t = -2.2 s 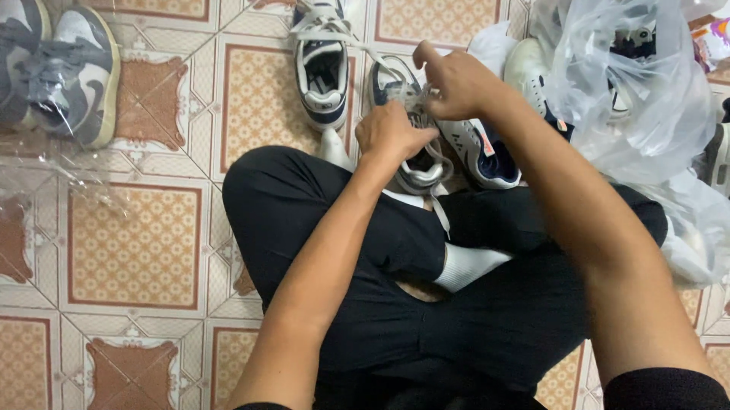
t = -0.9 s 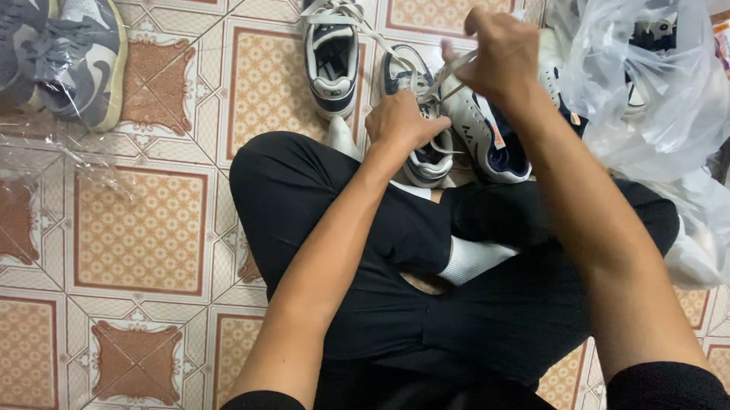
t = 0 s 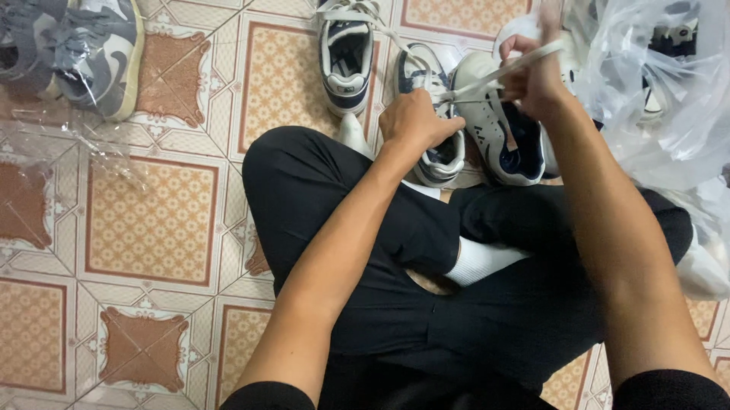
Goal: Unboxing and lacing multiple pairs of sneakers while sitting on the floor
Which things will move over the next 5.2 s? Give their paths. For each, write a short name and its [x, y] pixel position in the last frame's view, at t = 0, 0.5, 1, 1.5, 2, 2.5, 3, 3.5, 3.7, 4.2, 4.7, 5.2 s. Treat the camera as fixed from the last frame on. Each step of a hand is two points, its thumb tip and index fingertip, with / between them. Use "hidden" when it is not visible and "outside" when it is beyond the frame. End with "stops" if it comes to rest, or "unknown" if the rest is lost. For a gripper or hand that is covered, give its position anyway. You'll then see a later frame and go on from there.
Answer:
white shoelace: [493, 77] [502, 55] [509, 135] [449, 184] [449, 184] [449, 184] [439, 174] [438, 169] [439, 167] [436, 170] [438, 163] [441, 149]
left hand: [460, 120]/[428, 118] [456, 121]/[428, 122] [444, 108]/[425, 107] [432, 101]/[427, 97] [496, 325]/[507, 325] [443, 113]/[450, 101] [418, 98]/[419, 97] [420, 93]/[419, 97] [417, 97]/[419, 97] [424, 113]/[422, 103] [422, 118]/[423, 106] [434, 120]/[433, 115]
right hand: [545, 36]/[508, 59] [558, 12]/[555, 17] [557, 148]/[576, 155] [481, 179]/[481, 182] [517, 121]/[505, 130] [441, 163]/[446, 150] [447, 105]/[449, 88] [443, 109]/[438, 87] [446, 100]/[439, 92] [448, 109]/[440, 103] [446, 110]/[448, 109] [447, 118]/[452, 113]

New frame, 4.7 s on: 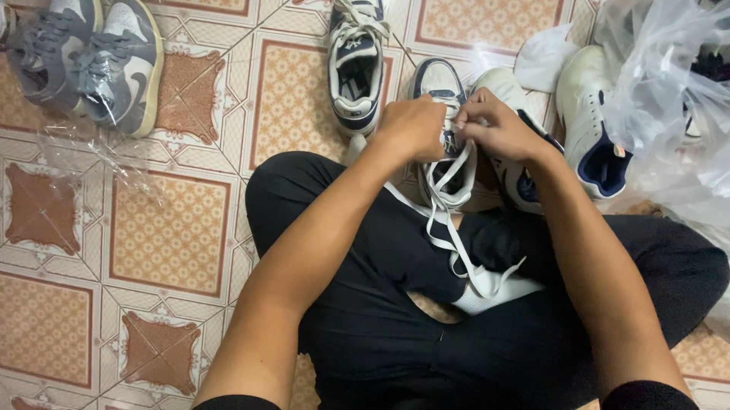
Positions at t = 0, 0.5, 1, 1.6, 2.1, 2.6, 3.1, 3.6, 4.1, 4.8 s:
navy and white sneaker: [444, 134] [445, 132] [439, 138] [442, 137] [443, 130] [442, 134] [427, 127] [428, 112] [447, 113] [428, 103]
white shoelace: [443, 194] [445, 179] [448, 128] [431, 173] [430, 164] [441, 143] [438, 122] [445, 103] [475, 100] [452, 91]
left hand: [431, 141]/[435, 126] [444, 144]/[443, 138] [440, 122]/[422, 113] [448, 109]/[427, 121] [448, 93]/[443, 108] [455, 91]/[446, 100] [426, 24]/[426, 53] [381, 12]/[387, 42] [363, 9]/[363, 25] outside/[359, 21]
right hand: [457, 133]/[459, 132] [459, 140]/[464, 135] [513, 86]/[496, 106] [437, 154]/[452, 132] [434, 147]/[455, 130] [436, 148]/[460, 135] [462, 134]/[462, 138] [554, 111]/[562, 119] [623, 103]/[653, 101] [621, 102]/[661, 85]

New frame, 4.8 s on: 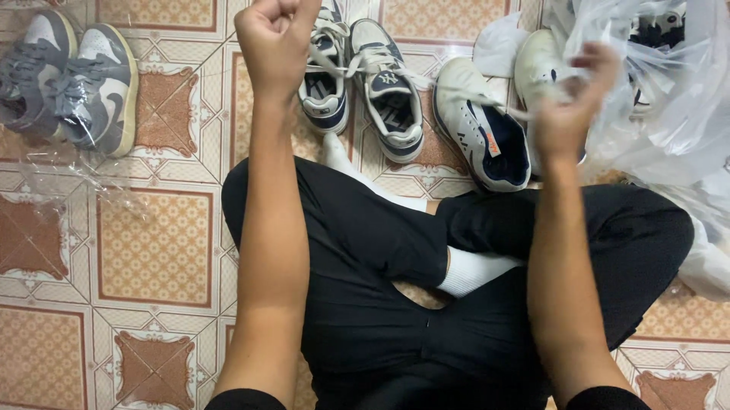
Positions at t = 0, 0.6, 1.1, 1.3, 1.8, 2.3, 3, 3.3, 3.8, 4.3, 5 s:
navy and white sneaker: [386, 90] [383, 90] [395, 96] [399, 108] [397, 113] [395, 119] [400, 122] [399, 117] stops
white shoelace: [405, 75] [320, 61] [386, 121] [420, 208] [408, 176] [411, 168] [416, 167] [411, 146] [421, 161] [421, 153] [414, 141]
left hand: outside/[311, 18] [219, 5]/[209, 3] [369, 138]/[404, 138] [480, 302]/[496, 294] [385, 104]/[372, 106] [378, 106]/[374, 100] [383, 109]/[378, 100] [381, 109]/[375, 103] [383, 112]/[381, 105] [392, 110]/[383, 118] [383, 114]/[379, 121]
right hand: [564, 73]/[594, 52] [395, 151]/[414, 139] [397, 164]/[417, 153] [408, 183]/[416, 161] [431, 126]/[414, 105] [395, 88]/[388, 93] [390, 84]/[394, 92] [396, 61]/[396, 70] [385, 72]/[376, 64] [376, 69]/[375, 69] [389, 84]/[411, 78]

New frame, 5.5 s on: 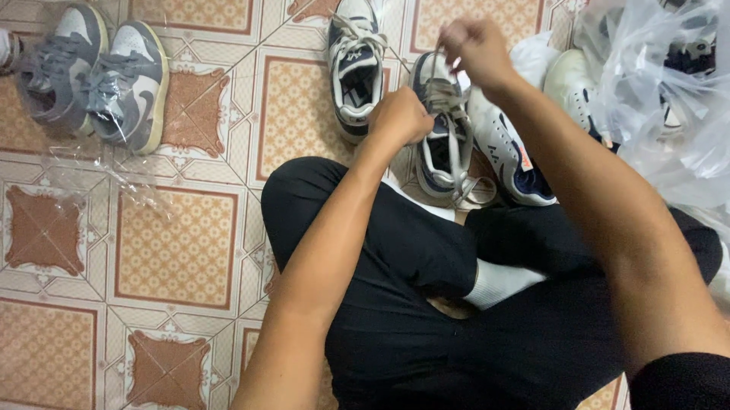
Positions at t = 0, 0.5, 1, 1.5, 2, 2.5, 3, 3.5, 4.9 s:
white shoelace: [449, 114] [446, 97] [464, 148] [440, 84] [441, 107] [438, 109] [397, 69] [449, 98] [452, 109]
left hand: [420, 123]/[415, 127] [424, 119]/[425, 133] [426, 123]/[419, 126] [434, 120]/[420, 136] [425, 123]/[423, 131] [422, 128]/[422, 129] [431, 131]/[423, 129] [441, 111]/[436, 108] [472, 126]/[445, 123]
right hand: [440, 43]/[438, 60] [462, 50]/[465, 35] [431, 101]/[434, 96] [463, 2]/[455, 6] [429, 91]/[439, 104] [432, 103]/[426, 105] [379, 49]/[382, 58] [488, 108]/[484, 103] [457, 110]/[455, 105]

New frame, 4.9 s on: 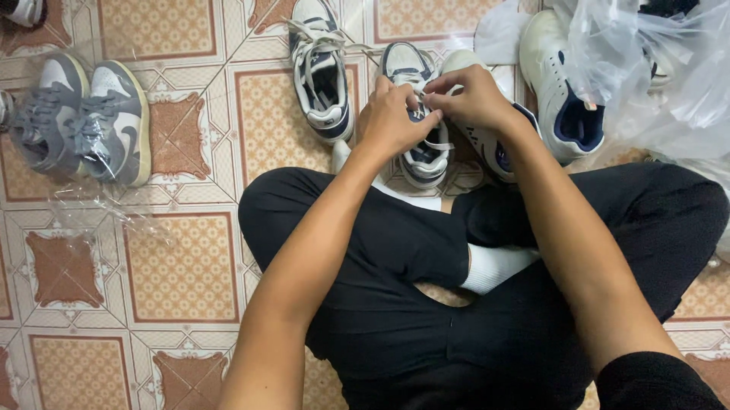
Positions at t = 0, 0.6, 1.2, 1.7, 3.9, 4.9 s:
white shoelace: [420, 97] [419, 91] [422, 83] [428, 75] hidden [428, 176]
left hand: [440, 112]/[414, 112] [436, 120]/[414, 118] [436, 121]/[411, 124] [437, 120]/[413, 122] [433, 124]/[416, 124] [424, 99]/[420, 101]
right hand: [425, 97]/[424, 92] [425, 89]/[426, 90] [422, 65]/[435, 62] [432, 43]/[456, 47] unknown

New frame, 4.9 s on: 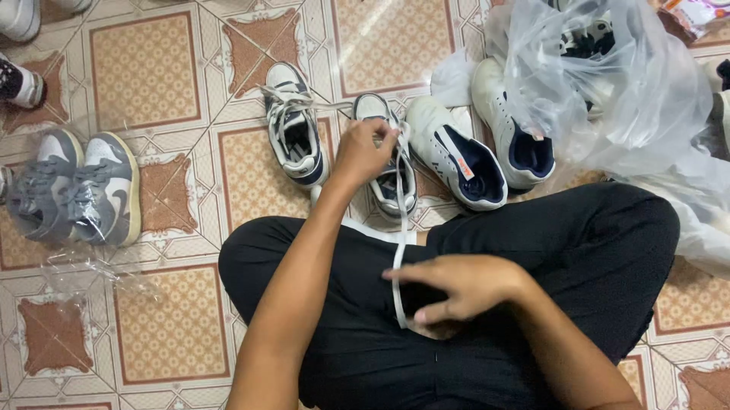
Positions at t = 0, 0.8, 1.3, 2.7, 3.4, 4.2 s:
white shoelace: [403, 205] [430, 189] [444, 238] [414, 198] [415, 177] [410, 156]
left hand: [391, 135]/[388, 138] [532, 290]/[531, 277] unknown
right hand: [417, 325]/[384, 284] [431, 208]/[439, 181] [442, 193]/[428, 185] [381, 123]/[383, 122] [389, 93]/[388, 89] [391, 54]/[391, 70]

